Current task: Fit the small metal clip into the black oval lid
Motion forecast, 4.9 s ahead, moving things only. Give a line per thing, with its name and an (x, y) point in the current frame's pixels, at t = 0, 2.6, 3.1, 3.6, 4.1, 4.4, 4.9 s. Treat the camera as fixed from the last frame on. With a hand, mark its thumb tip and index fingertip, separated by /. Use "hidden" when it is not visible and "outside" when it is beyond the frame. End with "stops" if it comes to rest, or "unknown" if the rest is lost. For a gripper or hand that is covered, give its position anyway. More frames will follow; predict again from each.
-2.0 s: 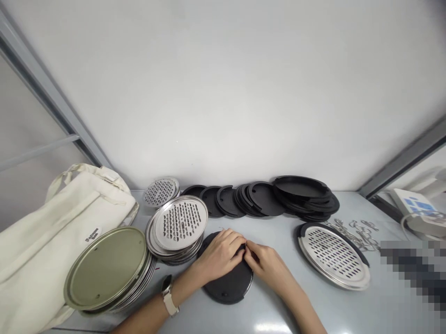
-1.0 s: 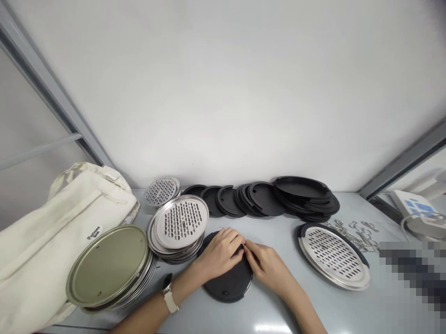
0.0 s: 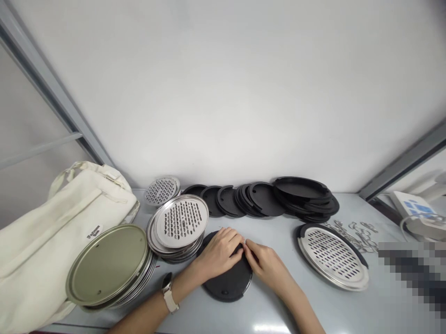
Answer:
black oval lid: (226, 266) (225, 266) (226, 265) (231, 258) stops
left hand: (241, 248)/(243, 246) outside (238, 251)/(239, 248) (245, 249)/(248, 246) (244, 248)/(256, 235) (243, 248)/(254, 237) (244, 248)/(254, 239)
right hand: (247, 247)/(244, 255) (248, 252)/(253, 264) (251, 246)/(251, 255) (253, 243)/(253, 251) (252, 246)/(250, 251) (252, 246)/(253, 255) (253, 249)/(258, 259)

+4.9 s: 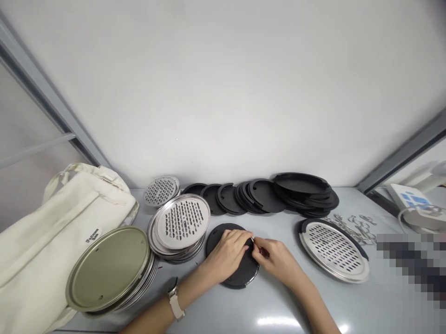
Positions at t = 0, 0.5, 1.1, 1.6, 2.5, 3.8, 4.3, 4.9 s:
right hand: (255, 246)/(260, 257) (254, 243)/(259, 254) (254, 244)/(258, 253) (254, 242)/(252, 247) (255, 242)/(252, 248) (254, 242)/(249, 247) stops

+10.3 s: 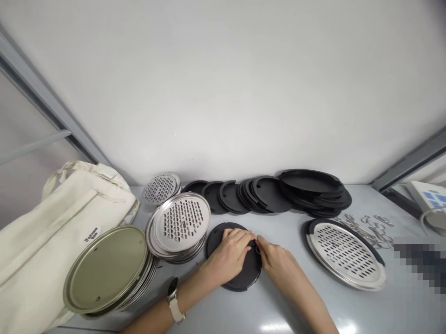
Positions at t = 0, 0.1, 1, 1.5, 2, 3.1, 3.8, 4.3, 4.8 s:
black oval lid: (234, 257) (234, 257) (234, 257) (233, 256) (234, 258) (234, 256) (236, 267) (236, 266) (233, 265)
small metal clip: hidden hidden hidden (260, 247) (258, 248) (262, 238) (258, 244) stops
left hand: (249, 247)/(259, 240) (249, 246)/(259, 241) (248, 248)/(262, 243) (249, 249)/(262, 239) (250, 247)/(255, 249) (251, 252)/(251, 246) (251, 261)/(250, 257) (251, 262)/(248, 254) (248, 255)/(245, 249)
right hand: (262, 246)/(255, 246) (262, 247)/(255, 247) (264, 250)/(256, 249) (262, 244)/(263, 256) (262, 247)/(262, 253) (265, 243)/(268, 254) (261, 248)/(261, 257) stops

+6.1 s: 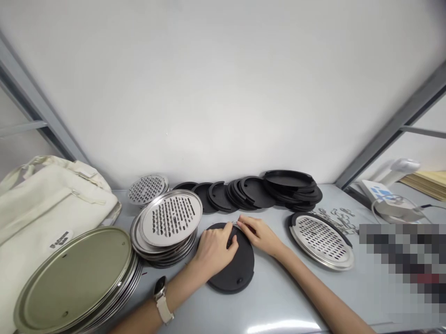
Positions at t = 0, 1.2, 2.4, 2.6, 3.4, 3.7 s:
left hand: (233, 236)/(231, 234) (230, 227)/(230, 229) (229, 232)/(236, 221) (228, 234)/(236, 221) (236, 235)/(239, 217) (236, 236)/(240, 220)

